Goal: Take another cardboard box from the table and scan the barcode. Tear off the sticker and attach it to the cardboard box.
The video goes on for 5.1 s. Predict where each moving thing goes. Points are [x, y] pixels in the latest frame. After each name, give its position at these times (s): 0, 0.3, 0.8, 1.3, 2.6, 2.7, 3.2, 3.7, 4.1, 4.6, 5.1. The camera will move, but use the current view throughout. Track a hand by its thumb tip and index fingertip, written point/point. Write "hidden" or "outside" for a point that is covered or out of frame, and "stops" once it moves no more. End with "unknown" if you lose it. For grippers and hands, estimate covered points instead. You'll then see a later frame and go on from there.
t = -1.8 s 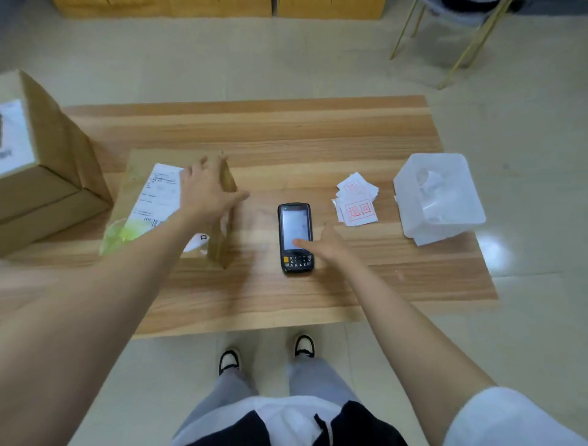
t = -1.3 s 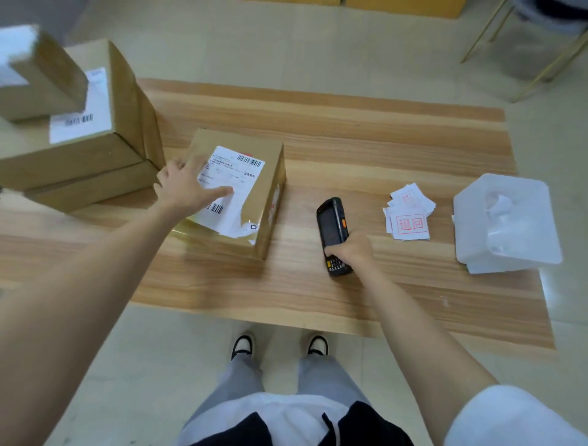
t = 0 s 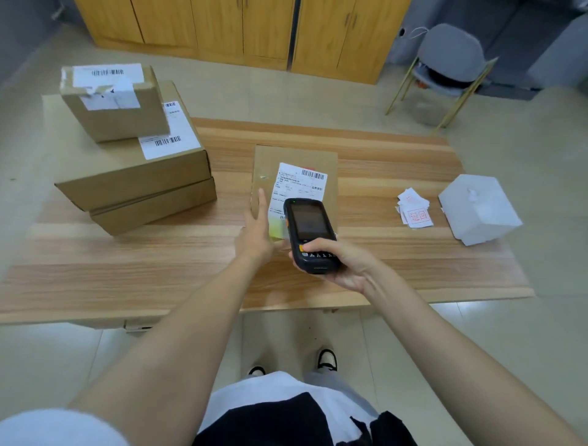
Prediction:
medium cardboard box with yellow-green patch: [295, 191] [299, 189] [306, 184] [307, 181] [303, 164] [301, 161] [296, 160] stops
black handheld barcode scanner: [311, 235] [314, 247] [321, 256] [333, 254] [363, 234] [376, 232] [377, 235] [375, 241] [379, 242] stops
left hand: [291, 242]/[260, 187] [293, 240]/[265, 191] [290, 237]/[272, 188] [302, 235]/[276, 187] [314, 211]/[272, 164] [313, 205]/[270, 158] [303, 188]/[260, 147] [299, 186]/[261, 144] [302, 185]/[266, 148] [305, 181]/[271, 164] [328, 166]/[316, 153]
right hand: [301, 253]/[292, 240] [304, 267]/[298, 253] [314, 281]/[306, 260] [327, 277]/[318, 257] [349, 255]/[349, 240] [361, 251]/[363, 235] [366, 256]/[369, 239] [371, 263]/[375, 247] [376, 263]/[382, 246] [414, 222]/[429, 213] [431, 215]/[430, 213]

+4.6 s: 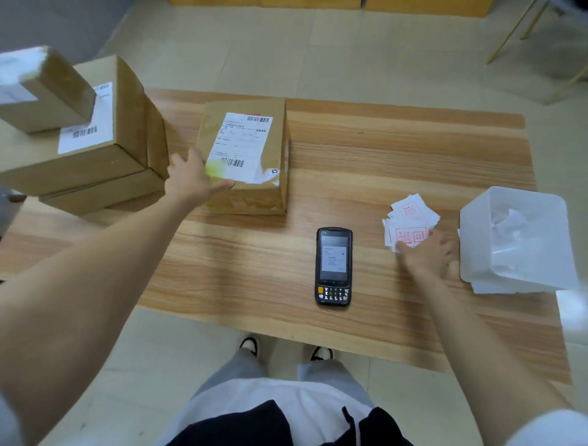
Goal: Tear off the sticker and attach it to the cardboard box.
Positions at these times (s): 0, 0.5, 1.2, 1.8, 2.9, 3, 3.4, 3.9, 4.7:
white sticker with red characters: [412, 235] [411, 234] [305, 181] [273, 191] [379, 206] [401, 212] [442, 215] [340, 183] [228, 196]
white sticker backing paper: hidden hidden hidden hidden [513, 253] [515, 249] [526, 227] hidden hidden
left hand: [233, 184]/[197, 160] [249, 169]/[238, 150] [306, 195]/[299, 147] [273, 185]/[274, 190] [373, 190]/[366, 200] [395, 198]/[389, 207] [426, 205]/[420, 208] [330, 199]/[325, 173] [208, 208]/[216, 182]
right hand: [399, 245]/[431, 235] [421, 241]/[425, 236] [310, 187]/[307, 191] [273, 195]/[269, 196] [547, 257]/[540, 251] [539, 259]/[529, 253] [503, 233]/[493, 235] [356, 203]/[374, 184] [238, 210]/[239, 186]

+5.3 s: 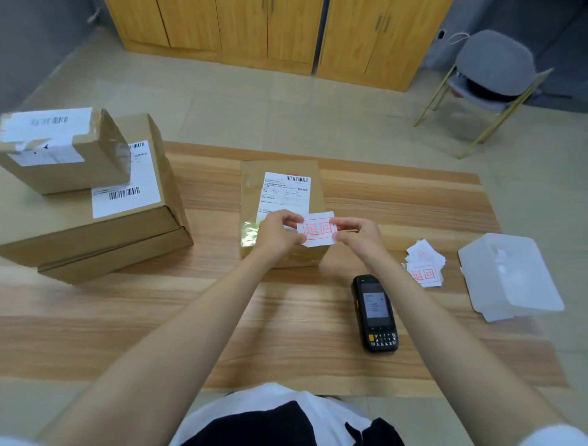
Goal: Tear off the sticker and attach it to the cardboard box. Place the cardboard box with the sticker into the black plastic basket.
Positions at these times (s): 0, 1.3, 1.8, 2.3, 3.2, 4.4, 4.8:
medium cardboard box with yellow-green patch: [281, 208] [281, 208] [281, 208] [281, 208] [269, 244] outside outside
white sticker with red characters: [318, 229] [315, 230] [316, 230] [315, 230] [311, 273] outside outside
left hand: [304, 241]/[303, 224] [310, 240]/[304, 217] [308, 243]/[300, 214] [291, 252]/[268, 196] [274, 302]/[222, 249] outside outside
right hand: [335, 239]/[329, 222] [320, 242]/[320, 220] [322, 247]/[325, 217] [322, 243]/[332, 216] [306, 282]/[313, 241] outside outside

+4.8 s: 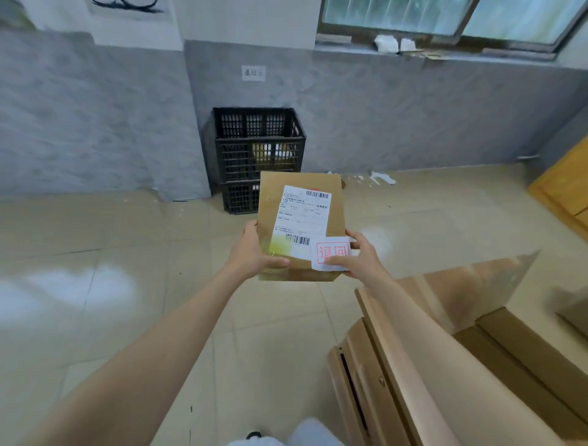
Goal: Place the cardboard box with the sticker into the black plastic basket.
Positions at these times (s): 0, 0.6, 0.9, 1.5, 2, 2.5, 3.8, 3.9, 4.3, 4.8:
medium cardboard box with yellow-green patch: [301, 223] [266, 144] [253, 110] [239, 89] [238, 105] [235, 133] [234, 137] [234, 137] [234, 137] hidden
white sticker with red characters: [332, 253] [288, 159] [274, 121] [254, 95] [252, 115] [247, 143] [247, 137] [247, 137] [247, 137] hidden
left hand: [291, 263]/[262, 224] [263, 165]/[237, 147] [252, 126]/[228, 112] [232, 95]/[219, 90] [232, 114]/[221, 109] [228, 140]/[219, 136] [250, 103]/[250, 97] [256, 98]/[258, 90] [293, 102]/[303, 97] [345, 145]/[364, 144]
right hand: [327, 258]/[342, 230] [285, 163]/[293, 148] [271, 125]/[278, 113] [251, 96]/[259, 90] [250, 113]/[257, 109] [246, 142]/[251, 137] [259, 103]/[267, 102] [266, 99]/[276, 98] [302, 106]/[317, 108] [348, 156]/[372, 166]

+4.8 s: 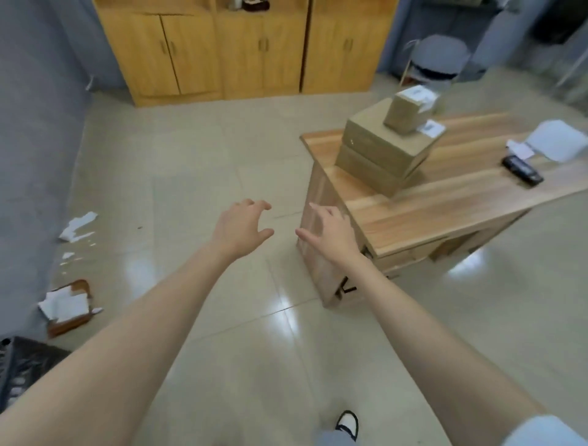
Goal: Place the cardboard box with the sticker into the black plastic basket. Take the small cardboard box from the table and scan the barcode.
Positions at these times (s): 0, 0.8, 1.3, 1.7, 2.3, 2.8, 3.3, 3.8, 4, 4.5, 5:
black handheld barcode scanner: [522, 170] [522, 170] [522, 170] [522, 170] [522, 170] [522, 170] [522, 170] [523, 169] [517, 174] [511, 177] [518, 149]
small cardboard box with torn label: [411, 109] [411, 109] [411, 109] [411, 109] [412, 109] [412, 113] [471, 118] [483, 153] [478, 160] [477, 161] [469, 153]
left hand: [273, 228]/[268, 204] [450, 159]/[443, 141] [488, 129]/[482, 114] [477, 106]/[469, 90] [436, 113]/[417, 81] [438, 115]/[415, 103] [490, 121]/[474, 100] [500, 152]/[484, 137] [495, 159]/[479, 145] [495, 162]/[477, 146] [489, 159]/[472, 139]
right hand: [298, 227]/[312, 202] [462, 168]/[471, 149] [492, 133]/[502, 119] [466, 116]/[468, 101] [460, 120]/[451, 102] [470, 121]/[465, 105] [512, 122]/[509, 108] [531, 171]/[528, 156] [528, 179]/[527, 162] [521, 183]/[518, 177] [525, 150]/[517, 148]

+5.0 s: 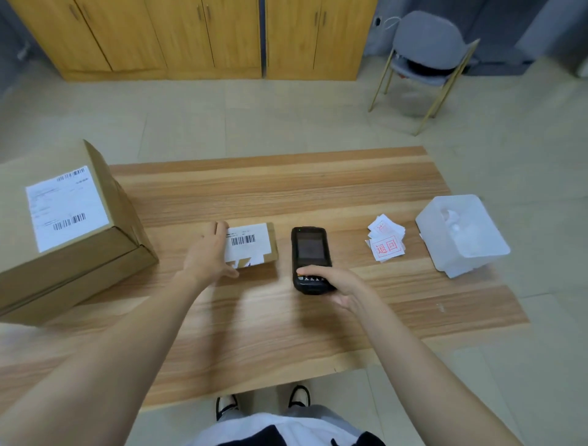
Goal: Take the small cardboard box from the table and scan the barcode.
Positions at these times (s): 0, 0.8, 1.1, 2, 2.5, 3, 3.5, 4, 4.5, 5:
black handheld barcode scanner: [311, 260] [261, 304] [259, 306] [265, 304] [265, 301] [265, 299] [301, 293] [325, 298] [330, 303] [332, 304]
left hand: [240, 276]/[226, 230] [230, 288]/[227, 243] [231, 289]/[228, 244] [232, 282]/[230, 237] [227, 270]/[229, 234] [224, 275]/[226, 236] [228, 268]/[222, 227] [229, 263]/[222, 222] [230, 260]/[219, 218] [226, 275]/[205, 220]
right hand: [296, 276]/[298, 263] [252, 339]/[250, 307] [250, 343]/[249, 311] [253, 341]/[254, 306] [253, 337]/[253, 304] [257, 334]/[255, 303] [284, 320]/[296, 292] [314, 324]/[321, 296] [330, 330]/[343, 301] [370, 243]/[381, 245]

